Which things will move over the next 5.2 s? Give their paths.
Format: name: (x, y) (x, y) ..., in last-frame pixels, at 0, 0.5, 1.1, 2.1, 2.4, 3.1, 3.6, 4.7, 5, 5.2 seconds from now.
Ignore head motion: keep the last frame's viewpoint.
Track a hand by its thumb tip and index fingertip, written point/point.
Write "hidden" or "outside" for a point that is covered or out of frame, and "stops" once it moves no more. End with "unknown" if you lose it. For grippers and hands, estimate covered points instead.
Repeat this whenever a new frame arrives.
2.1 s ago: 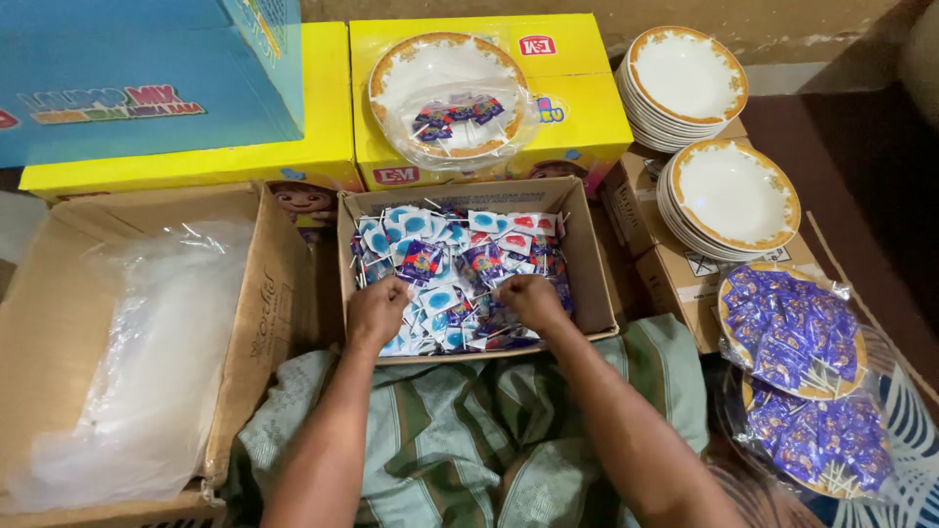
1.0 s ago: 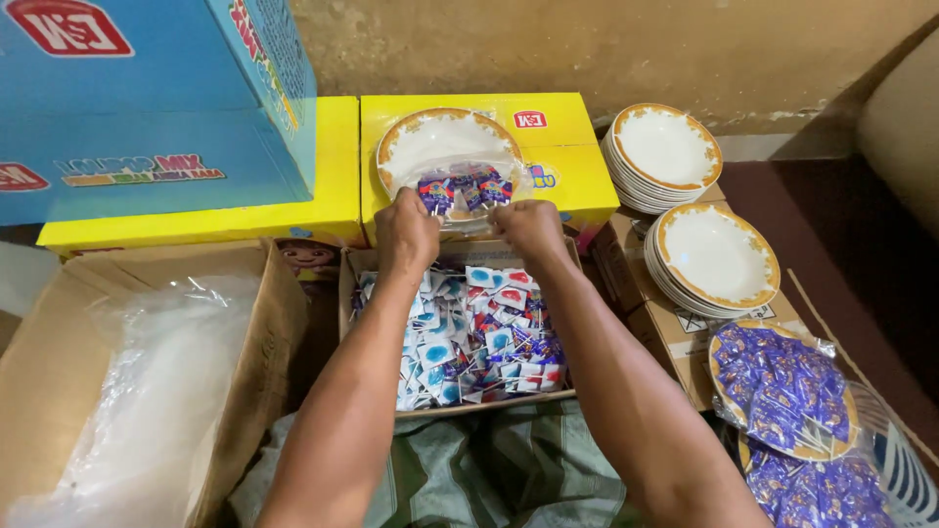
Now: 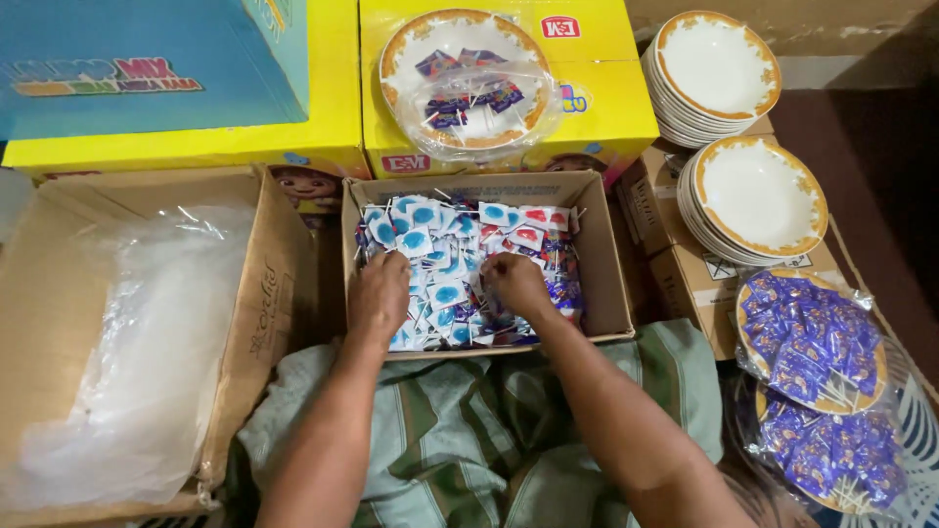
bunch of purple-wrapped lollipops: hidden hidden hidden (411, 261) (410, 255) (462, 189) (453, 115) hidden hidden hidden
bunch of purple-wrapped lollipops: hidden hidden hidden (476, 268) (480, 258) (523, 172) (511, 104) hidden hidden hidden
left hand: (409, 272)/(405, 268) (400, 275)/(394, 270) (398, 267)/(392, 261) (411, 297)/(410, 295) (411, 290)/(406, 286) (465, 238)/(457, 228) (474, 145)/(467, 153) (394, 251)/(391, 246) (416, 281)/(415, 277) (427, 293)/(418, 275)
right hand: (490, 271)/(487, 269) (448, 260)/(468, 242) (486, 274)/(493, 259) (487, 301)/(483, 298) (491, 290)/(488, 288) (523, 215)/(525, 222) (513, 130)/(514, 139) (502, 161)/(473, 130) (490, 270)/(481, 265) (448, 295)/(439, 270)

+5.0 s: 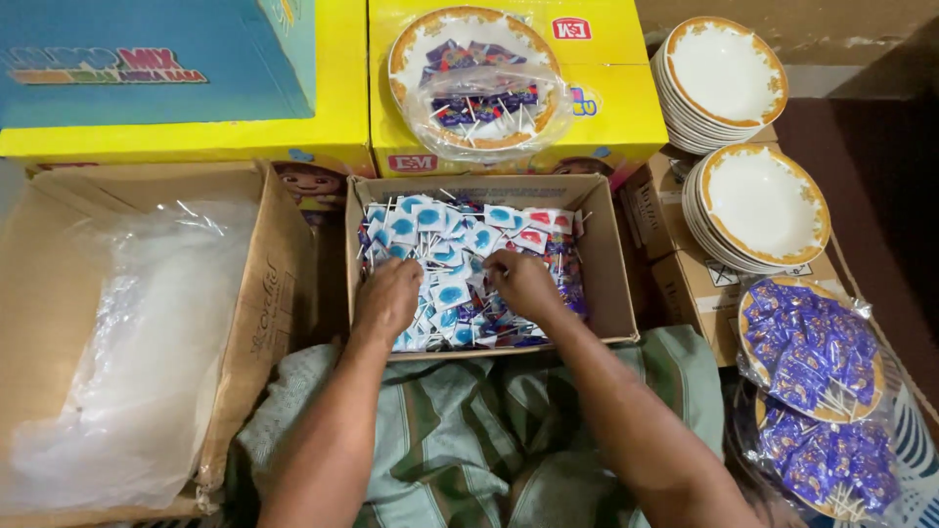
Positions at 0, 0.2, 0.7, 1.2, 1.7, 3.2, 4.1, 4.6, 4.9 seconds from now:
bunch of purple-wrapped lollipops: hidden hidden hidden (450, 263) (473, 245) (486, 241) (479, 276) (500, 243) (535, 166)
bunch of purple-wrapped lollipops: hidden hidden hidden hidden hidden hidden (431, 258) (427, 236) (466, 155)
left hand: (420, 283)/(419, 279) (431, 295)/(422, 277) (428, 305)/(430, 283) (428, 289)/(407, 275) (446, 305)/(449, 288) (398, 296)/(401, 299) (423, 296)/(423, 287) (430, 276)/(429, 274) (470, 203)/(466, 204)
right hand: (496, 274)/(486, 268) (452, 298)/(444, 273) (440, 293)/(445, 283) (482, 278)/(481, 280) (502, 265)/(498, 272) (509, 267)/(506, 274) (494, 308)/(493, 305) (509, 281)/(507, 285) (544, 214)/(541, 219)

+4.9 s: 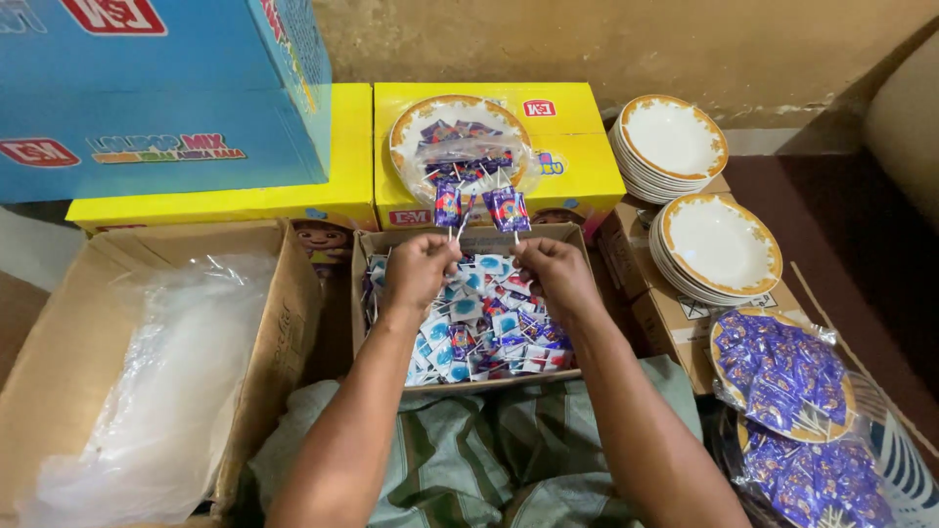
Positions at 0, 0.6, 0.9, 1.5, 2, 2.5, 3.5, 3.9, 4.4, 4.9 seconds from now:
bunch of purple-wrapped lollipops: (508, 211) (485, 161) (475, 166) hidden hidden hidden hidden hidden hidden hidden
bunch of purple-wrapped lollipops: (450, 205) (440, 167) (438, 166) hidden hidden hidden hidden hidden hidden hidden
left hand: (456, 244)/(452, 246) (445, 182)/(443, 185) (444, 176)/(444, 178) (421, 312)/(415, 316) (426, 312)/(417, 318) (430, 308)/(420, 319) (414, 285)/(413, 288) (428, 307)/(436, 316) (447, 332)/(442, 332) (440, 326)/(440, 319)
right hand: (517, 250)/(516, 255) (496, 175)/(495, 183) (491, 169)/(498, 159) (470, 207)/(474, 206) (426, 190)/(458, 192) (468, 183)/(475, 189) (436, 285)/(449, 293) (443, 305)/(444, 305) (456, 324)/(456, 332) (456, 314)/(455, 315)

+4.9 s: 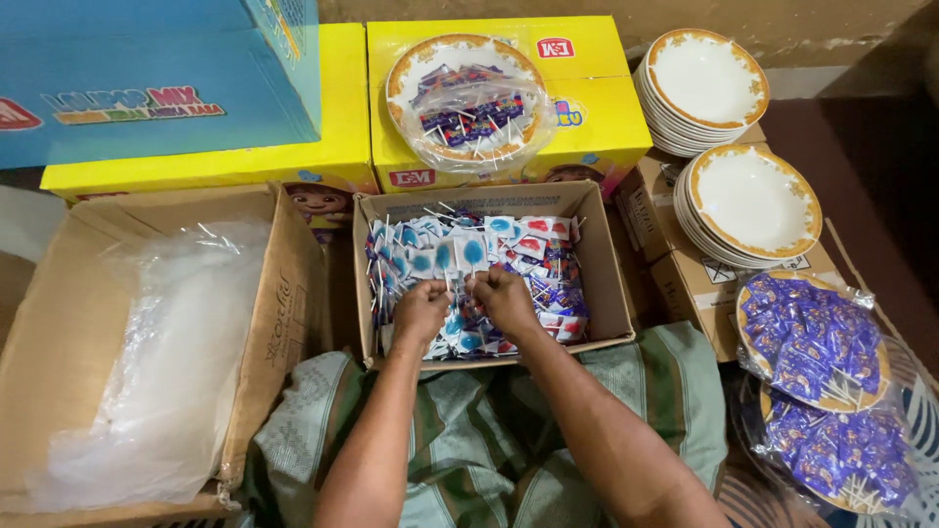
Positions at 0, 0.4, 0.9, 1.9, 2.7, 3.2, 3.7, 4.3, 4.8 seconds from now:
bunch of purple-wrapped lollipops: (431, 261) (438, 256) (428, 254) (439, 237) (443, 126) hidden hidden hidden hidden
bunch of purple-wrapped lollipops: (471, 254) (467, 250) (467, 253) (496, 224) (483, 115) hidden hidden hidden hidden
bunch of purple-wrapped lollipops: hidden hidden hidden hidden hidden hidden hidden (460, 264) (479, 243)
left hand: (449, 295)/(449, 288) (449, 291)/(448, 286) (446, 292)/(440, 290) (446, 278)/(444, 273) (451, 149)/(446, 152) (426, 173)/(431, 169) (439, 296)/(406, 282) (407, 286)/(401, 280) (415, 277)/(413, 278)
right hand: (466, 283)/(465, 284) (469, 282)/(471, 283) (464, 287)/(470, 288) (501, 265)/(496, 258) (493, 117)/(487, 133) (514, 159)/(507, 154) (449, 293)/(463, 288) (467, 293)/(472, 291) (478, 272)/(477, 278)

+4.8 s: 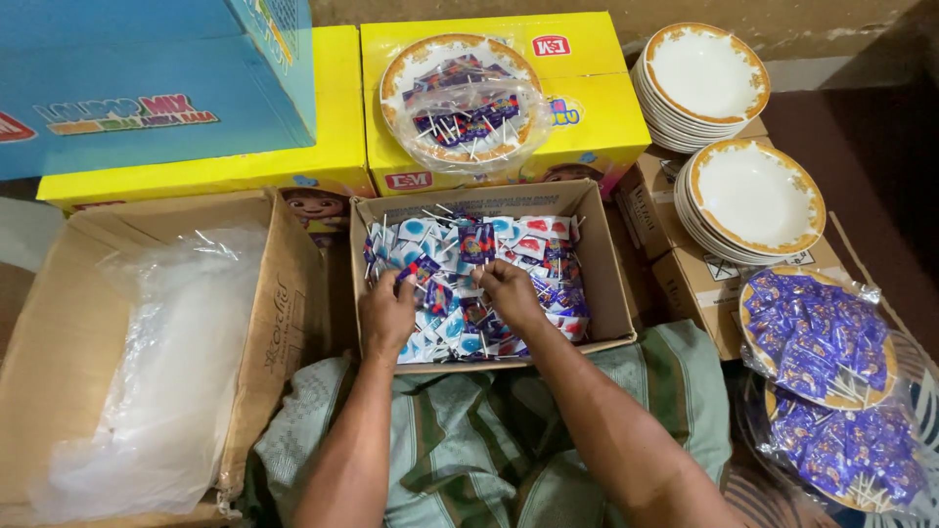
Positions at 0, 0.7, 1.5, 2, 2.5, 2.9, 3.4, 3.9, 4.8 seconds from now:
bunch of purple-wrapped lollipops: (477, 243) (489, 235) (471, 242) (451, 273) (455, 289) (456, 261) (451, 264) stops
bunch of purple-wrapped lollipops: (420, 271) (439, 279) (432, 278) (428, 277) (438, 290) (436, 270) (427, 273) (422, 269) (416, 265)
left hand: (413, 279)/(411, 280) (426, 286)/(431, 282) (432, 284)/(436, 281) (417, 292)/(419, 294) (428, 315)/(436, 316) (458, 306)/(452, 304) (448, 285)/(450, 299) (440, 282)/(436, 287) (435, 279)/(431, 276)
right hand: (476, 273)/(476, 279) (484, 263)/(485, 266) (480, 268)/(482, 269) (472, 282)/(469, 286) (467, 311)/(467, 317) (466, 284)/(462, 292) (462, 289)/(459, 299) (453, 300)/(452, 305) (455, 299)/(456, 306)

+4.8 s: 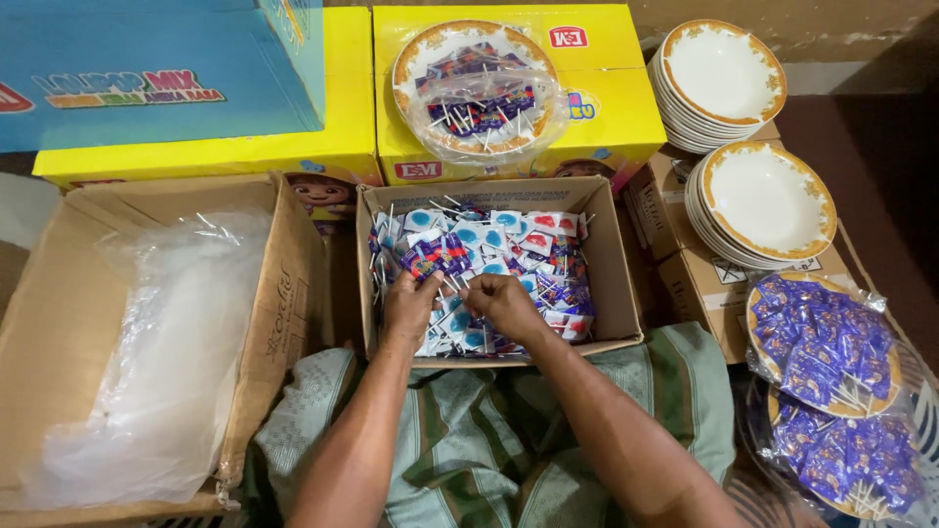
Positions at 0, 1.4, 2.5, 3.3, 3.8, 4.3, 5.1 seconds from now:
bunch of purple-wrapped lollipops: (452, 255) (455, 113) hidden hidden hidden hidden hidden
bunch of purple-wrapped lollipops: (423, 258) (422, 256) (427, 254) (439, 264) (431, 273) (443, 275) (502, 139)
left hand: (442, 273)/(437, 269) (440, 268)/(445, 273) (450, 273)/(438, 272) (429, 269)/(420, 234) (422, 263)/(413, 260) (426, 265)/(428, 262) (435, 260)/(438, 266)
right hand: (462, 294)/(462, 301) (486, 93)/(478, 102) (450, 296)/(450, 296) (456, 307)/(459, 311) (478, 286)/(479, 287) (469, 303)/(466, 306) (526, 177)/(522, 182)

